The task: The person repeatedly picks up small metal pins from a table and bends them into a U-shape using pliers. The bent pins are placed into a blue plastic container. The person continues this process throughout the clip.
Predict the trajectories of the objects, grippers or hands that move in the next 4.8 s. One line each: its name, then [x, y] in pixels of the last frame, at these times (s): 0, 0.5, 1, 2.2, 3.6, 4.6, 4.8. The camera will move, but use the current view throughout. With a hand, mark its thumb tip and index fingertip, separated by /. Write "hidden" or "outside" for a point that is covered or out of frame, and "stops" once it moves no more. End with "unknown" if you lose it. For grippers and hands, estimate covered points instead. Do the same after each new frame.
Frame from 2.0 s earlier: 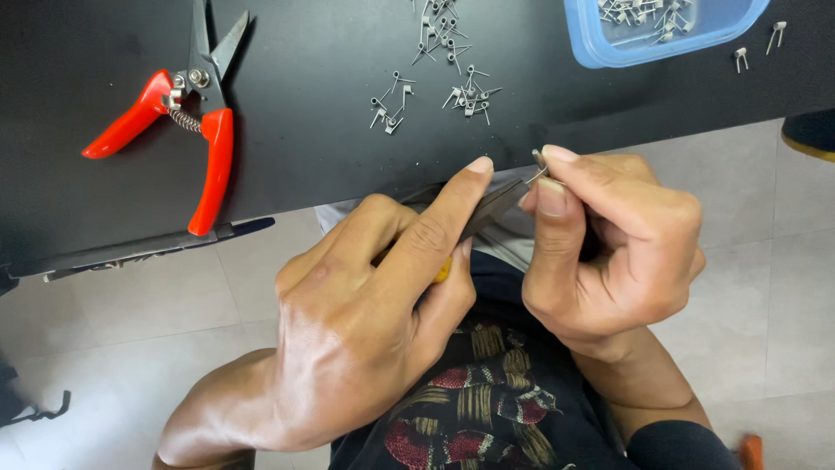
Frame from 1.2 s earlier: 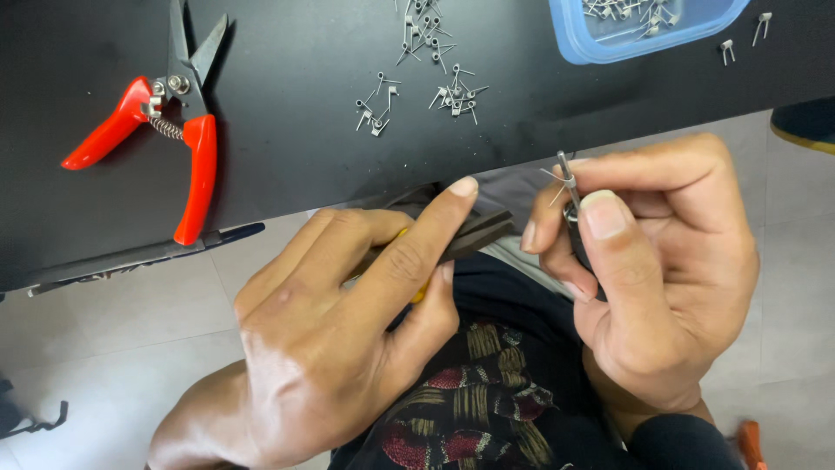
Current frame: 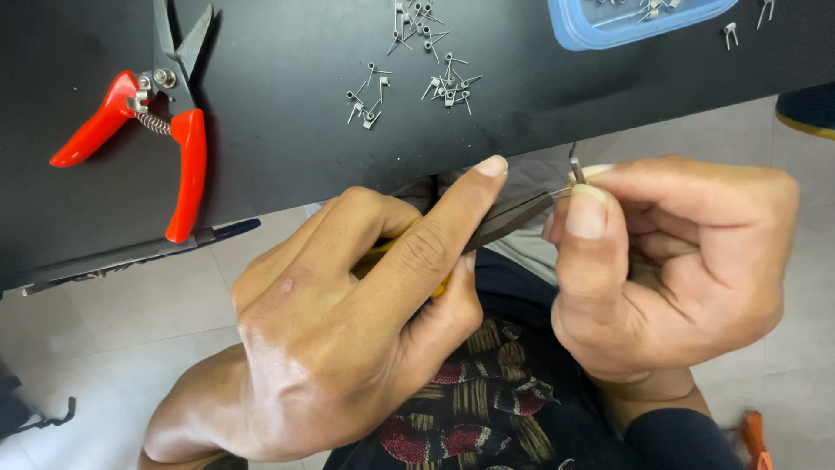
yellow-handled pliers: [480, 232] [323, 132] [342, 118] [436, 190] [488, 232] [487, 224] [488, 237]
metal rod tool with black handle: [581, 185] [650, 114] [483, 158] [567, 194] [570, 213] [588, 167] [606, 181]
small coiled metal pin: [573, 187] outside hidden hidden hidden hidden hidden
small coiled metal pin: [350, 95] hidden hidden [503, 140] [565, 181] [583, 173] [600, 190]
left hand: [431, 219]/[486, 174] [327, 135]/[336, 111] [345, 120]/[339, 118] [424, 198]/[448, 130] [442, 214]/[495, 169] [425, 205]/[493, 153] [409, 208]/[495, 166]
right hand: [585, 184]/[590, 178] [681, 71]/outside [478, 145]/[452, 109] [516, 149]/[529, 134] [596, 194]/[593, 181] [598, 169]/[588, 163] [625, 179]/[640, 177]

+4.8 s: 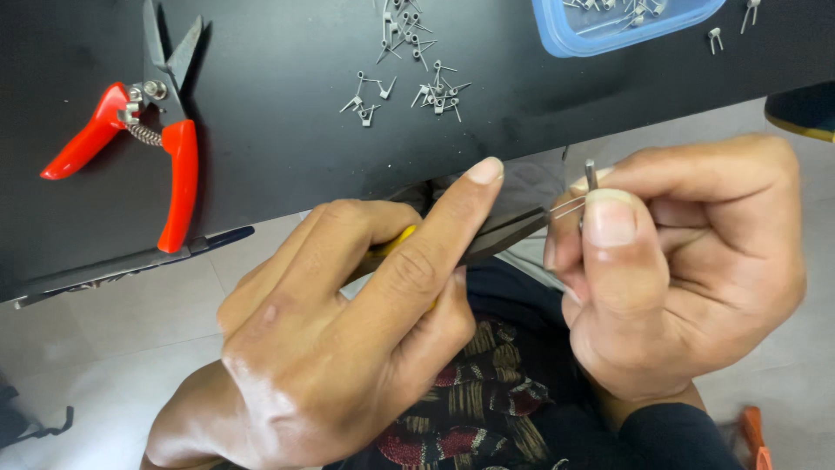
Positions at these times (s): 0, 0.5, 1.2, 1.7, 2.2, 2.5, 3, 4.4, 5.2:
yellow-handled pliers: [476, 244] [335, 128] [323, 145] [368, 184] [394, 188] [442, 188] [460, 219] [484, 236] [471, 242]
metal rod tool with black handle: [591, 187] [631, 108] [419, 167] [447, 179] [539, 190] [575, 172] [585, 204] [564, 233] [569, 219]
small coiled metal pin: [583, 197] outside hidden hidden hidden hidden hidden hidden hidden
small coiled metal pin: [356, 101] [366, 112] [380, 131] [417, 157] [469, 160] [521, 137] [538, 160] [560, 200] [564, 200]
left hand: [398, 216]/[481, 174] [346, 130]/[337, 110] [361, 136]/[362, 136] [412, 171]/[415, 174] [438, 187]/[439, 166] [430, 192]/[459, 124] [441, 217]/[469, 160] [437, 216]/[493, 174] [404, 209]/[478, 173]
right hand: [609, 185]/[625, 182] [657, 63]/outside [431, 169]/[395, 127] [449, 192]/[443, 151] [485, 158]/[483, 137] [526, 133]/[551, 122] [551, 171]/[545, 151] [580, 201]/[578, 197] [589, 187]/[600, 186]

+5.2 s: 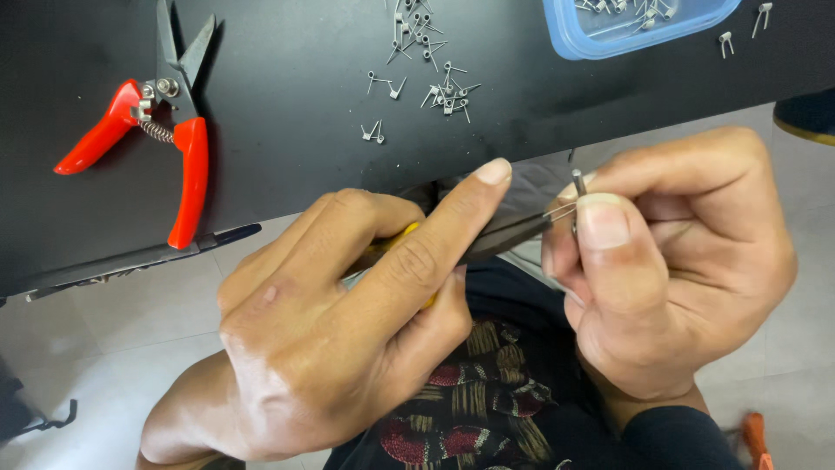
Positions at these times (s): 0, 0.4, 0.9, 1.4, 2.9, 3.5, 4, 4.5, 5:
yellow-handled pliers: [480, 244] [330, 170] [334, 136] [357, 228] [473, 192] [489, 220] [476, 227] [492, 227] [514, 226]
metal rod tool with black handle: [578, 222] [641, 123] [454, 160] [501, 244] [624, 182] [612, 207] [584, 224] [596, 206] [588, 225]
small coiled metal pin: [574, 204] [652, 26] hidden hidden hidden hidden hidden hidden hidden
small coiled metal pin: [367, 136] [386, 154] [415, 181] [451, 214] [574, 130] [572, 161] [570, 186] [598, 173] [590, 192]
left hand: [413, 211]/[489, 175] [336, 157]/[350, 115] [349, 125]/[330, 127] [446, 229]/[420, 212] [439, 189]/[479, 125] [455, 212]/[496, 159] [451, 210]/[494, 162] [441, 199]/[503, 160] [455, 195]/[522, 161]
right hand: [600, 191]/[610, 190] [670, 84]/[669, 48] [465, 163]/[433, 119] [513, 236]/[453, 193] [574, 132]/[573, 123] [583, 167]/[581, 148] [598, 192]/[594, 186] [629, 187]/[636, 175] [612, 195]/[626, 183]

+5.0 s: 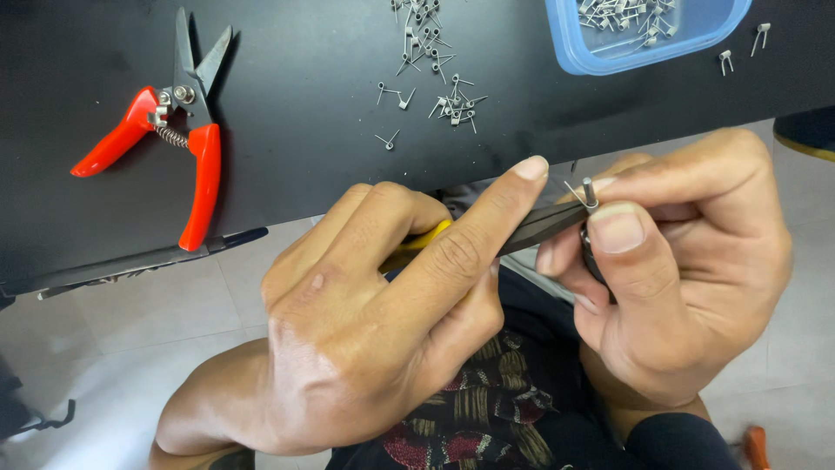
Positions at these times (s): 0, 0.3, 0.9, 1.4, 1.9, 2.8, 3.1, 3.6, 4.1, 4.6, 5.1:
yellow-handled pliers: [515, 236] [504, 259] [501, 241] [372, 150] [440, 271] [472, 209] [492, 234] [473, 226] [491, 230] [494, 249] [497, 235]
metal rod tool with black handle: [587, 236] [616, 239] [610, 231] [628, 96] [498, 229] [597, 206] [601, 211] [587, 226] [568, 220] [577, 242] [584, 232]
small coiled metal pin: [588, 205] [613, 210] [613, 206] hidden hidden hidden hidden hidden hidden hidden hidden
small coiled metal pin: [389, 145] [389, 145] [389, 145] [420, 162] [458, 182] [548, 158] [575, 179] [570, 187] [565, 189] [574, 209] [583, 197]
left hand: [459, 205]/[524, 174] [460, 228]/[520, 197] [426, 211]/[505, 173] [394, 156]/[369, 138] [430, 206]/[441, 187] [438, 197]/[477, 145] [441, 220]/[488, 176] [462, 219]/[497, 168] [449, 215]/[499, 171] [472, 254]/[513, 197] [442, 214]/[502, 175]
right hand: [610, 209]/[624, 197] [632, 197]/[593, 220] [644, 192]/[656, 192] [636, 102]/[651, 19] [504, 204]/[453, 169] [556, 171]/[583, 148] [579, 189]/[582, 162] [597, 196]/[586, 198] [592, 207]/[594, 190] [592, 206]/[594, 217] [598, 189]/[596, 206]

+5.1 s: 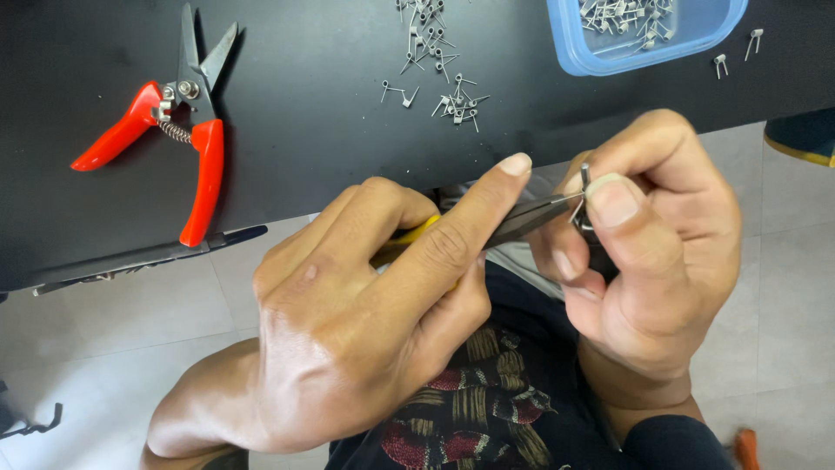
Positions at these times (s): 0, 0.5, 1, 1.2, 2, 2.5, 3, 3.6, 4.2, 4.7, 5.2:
yellow-handled pliers: [501, 230] [477, 237] [374, 93] [375, 88] [373, 126] [395, 238] [469, 207] [488, 248] [479, 242] [513, 235] [496, 228]
metal rod tool with black handle: [586, 227] [597, 216] [597, 106] [505, 130] [492, 191] [506, 220] [603, 208] [592, 238] [596, 208] [589, 232] [590, 224]
small coiled metal pin: [385, 85] [385, 85] [397, 92] [402, 94] [425, 107] [482, 205] [542, 157] [589, 208] [599, 175] [589, 201] [589, 192]
left hand: [447, 210]/[507, 171] [428, 212]/[492, 181] [395, 96]/[374, 82] [379, 94]/[371, 88] [409, 113]/[406, 112] [452, 218]/[456, 201] [444, 209]/[481, 147] [464, 237]/[507, 192] [443, 229]/[491, 188] [459, 210]/[524, 177] [441, 207]/[506, 169]
right hand: [600, 185]/[597, 203] [623, 179]/[624, 199] [605, 108]/[607, 51] [514, 138]/[493, 102] [482, 155]/[443, 113] [510, 215]/[489, 188] [553, 166]/[592, 160] [610, 215]/[599, 202] [626, 194]/[616, 173] [605, 205]/[600, 208] [604, 179]/[584, 199]

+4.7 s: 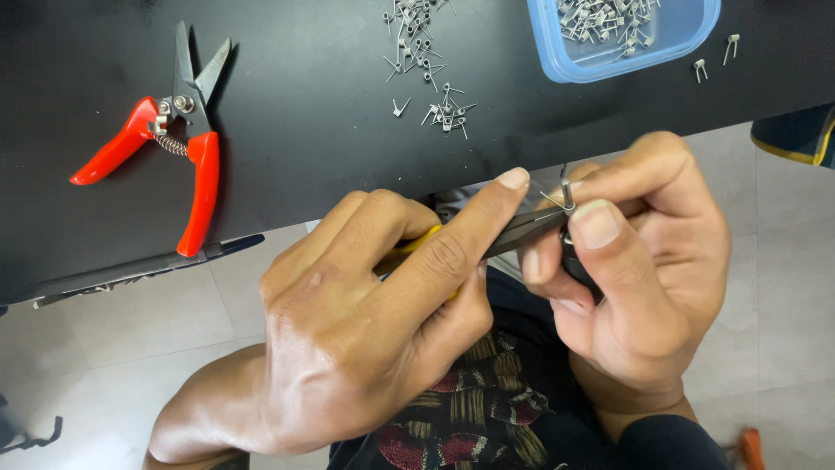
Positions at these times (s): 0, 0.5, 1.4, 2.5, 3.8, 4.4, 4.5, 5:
yellow-handled pliers: [498, 242] [482, 235] [362, 130] [441, 189] [471, 235] [499, 237] [498, 235] [489, 238]
metal rod tool with black handle: [570, 238] [573, 229] [624, 97] [571, 193] [566, 212] [571, 230] [568, 229] [585, 224]
small coiled metal pin: [397, 111] [397, 111] [397, 111] [519, 151] [558, 181] [569, 204] [565, 200] [578, 195]
left hand: [447, 218]/[507, 186] [430, 215]/[489, 178] [372, 131]/[370, 110] [439, 191]/[456, 129] [449, 228]/[478, 184] [465, 222]/[506, 180] [452, 213]/[503, 175] [429, 206]/[505, 176]
right hand: [584, 211]/[581, 214] [585, 186]/[568, 205] [635, 97]/[672, 8] [523, 158]/[546, 142] [582, 214]/[562, 177] [591, 207]/[592, 197] [583, 199]/[591, 197] [594, 185]/[580, 207]

